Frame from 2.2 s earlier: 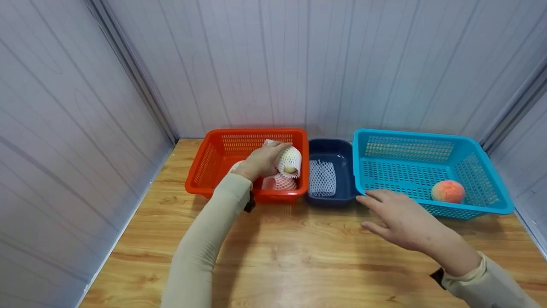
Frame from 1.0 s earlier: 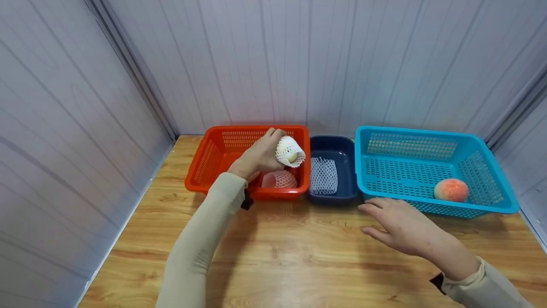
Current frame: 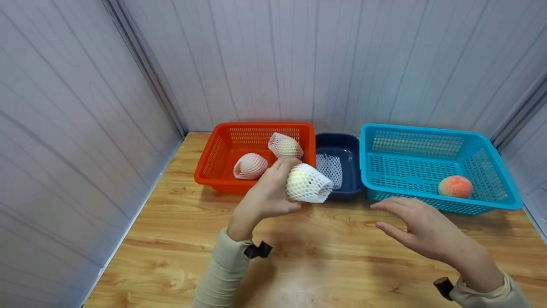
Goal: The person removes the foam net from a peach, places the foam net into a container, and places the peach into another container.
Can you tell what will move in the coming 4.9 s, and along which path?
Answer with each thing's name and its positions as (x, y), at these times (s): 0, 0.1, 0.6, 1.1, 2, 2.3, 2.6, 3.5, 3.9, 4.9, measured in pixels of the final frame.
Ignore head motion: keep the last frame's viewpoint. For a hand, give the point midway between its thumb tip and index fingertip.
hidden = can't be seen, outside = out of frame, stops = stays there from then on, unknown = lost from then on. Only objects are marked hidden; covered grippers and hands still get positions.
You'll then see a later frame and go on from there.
pale yellow peach: (302, 182) (306, 186) (324, 205) (329, 211) (334, 210) (334, 207) (332, 208) (332, 208) (332, 208) (333, 214)
white foam net: (309, 184) (313, 188) (329, 206) (334, 211) (339, 211) (338, 208) (335, 208) (335, 208) (335, 208) (338, 214)
left hand: (299, 183) (302, 187) (318, 204) (323, 210) (329, 209) (327, 209) (321, 208) (305, 221) (317, 213) (326, 212)
right hand: (371, 216) (370, 217) (369, 222) (365, 230) (366, 233) (368, 234) (367, 234) (376, 231) (371, 232) (369, 234)

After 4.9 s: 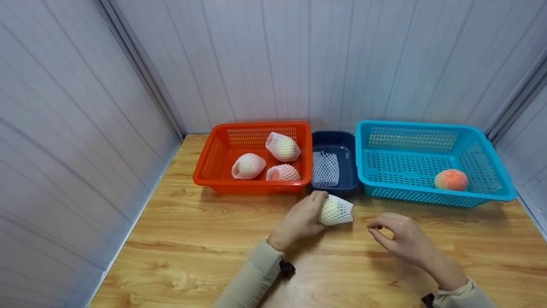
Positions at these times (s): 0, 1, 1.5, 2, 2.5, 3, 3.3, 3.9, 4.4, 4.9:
pale yellow peach: (331, 210) (336, 219) (338, 221) (342, 223) (341, 221) (348, 221) (350, 220) (359, 221) (367, 219) (371, 219)
white foam net: (336, 210) (342, 218) (344, 221) (347, 223) (344, 222) (347, 221) (348, 220) (346, 220) (340, 217) (334, 205)
left hand: (324, 209) (332, 218) (334, 221) (338, 223) (336, 220) (337, 219) (335, 217) (330, 221) (325, 214) (315, 199)
right hand: (366, 229) (359, 221) (341, 224) (341, 226) (339, 224) (351, 222) (351, 220) (358, 221) (366, 220) (370, 218)

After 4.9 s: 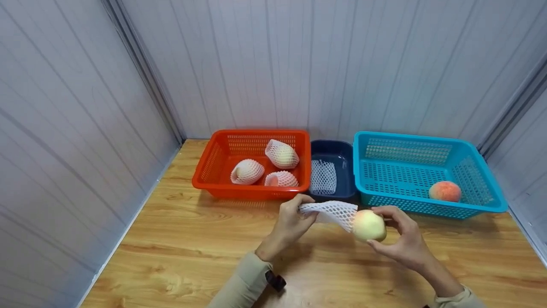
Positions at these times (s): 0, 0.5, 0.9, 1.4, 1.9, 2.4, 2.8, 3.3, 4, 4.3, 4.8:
pale yellow peach: (368, 226) (369, 227) (369, 230) (366, 231) (365, 232) (365, 231) (367, 230) (367, 230) (364, 229) (366, 227) (388, 202)
white foam net: (332, 212) (326, 192) (331, 175) (336, 155) (341, 153) (341, 170) (334, 171) stops
left hand: (314, 205) (307, 195) (317, 181) (325, 156) (332, 152) (335, 167) (333, 179) (341, 192) (341, 195) (340, 195) (343, 191)
right hand: (367, 226) (369, 226) (369, 229) (365, 230) (365, 231) (364, 230) (366, 229) (367, 230) (364, 229) (367, 225) (390, 202)

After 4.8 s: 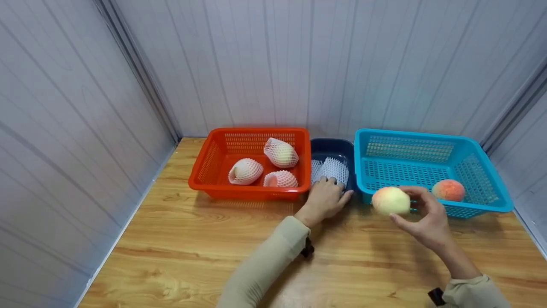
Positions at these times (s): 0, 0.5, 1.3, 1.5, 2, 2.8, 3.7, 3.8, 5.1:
pale yellow peach: (391, 202) (394, 175) (377, 176) (376, 178) (375, 181) (378, 183) (384, 182) (383, 182) (387, 185)
left hand: (344, 190) (343, 200) (338, 226) (335, 231) (326, 237) (324, 240) (320, 240) (318, 239) (270, 200)
right hand: (393, 202) (394, 174) (371, 175) (370, 177) (370, 181) (370, 182) (383, 181) (384, 181) (384, 205)

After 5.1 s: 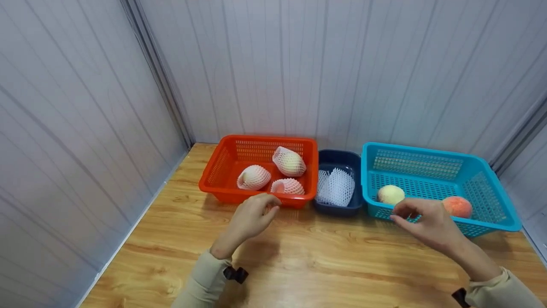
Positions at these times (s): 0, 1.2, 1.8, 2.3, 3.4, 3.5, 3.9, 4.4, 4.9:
pink peach in foam net: (288, 187) (293, 187) (294, 187) (293, 183) (302, 182) (304, 186) (317, 201) (331, 216) (337, 225)
left hand: (277, 206) (289, 178) (294, 185) (293, 182) (300, 181) (303, 181) (314, 199) (327, 214) (333, 224)
right hand: (389, 216) (350, 229) (333, 231) (328, 233) (371, 226) (373, 224) (380, 223) (388, 227) (387, 229)

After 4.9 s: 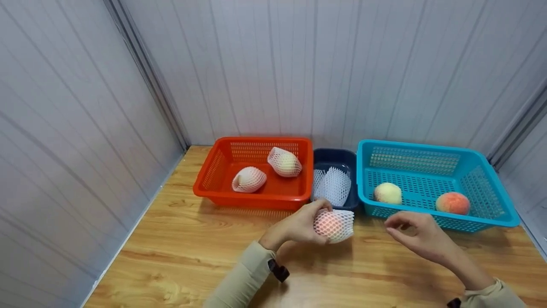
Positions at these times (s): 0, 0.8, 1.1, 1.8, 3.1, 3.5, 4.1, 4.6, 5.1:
pink peach in foam net: (332, 225) (337, 231) (337, 230) (339, 233) (344, 232) stops
left hand: (329, 225) (332, 230) (333, 228) (330, 228) (299, 223) (279, 229) (286, 237) (310, 233) (337, 234)
right hand: (383, 228) (403, 221) (406, 223) (400, 222) (399, 231) (399, 241) (383, 253) (371, 253) (360, 246)

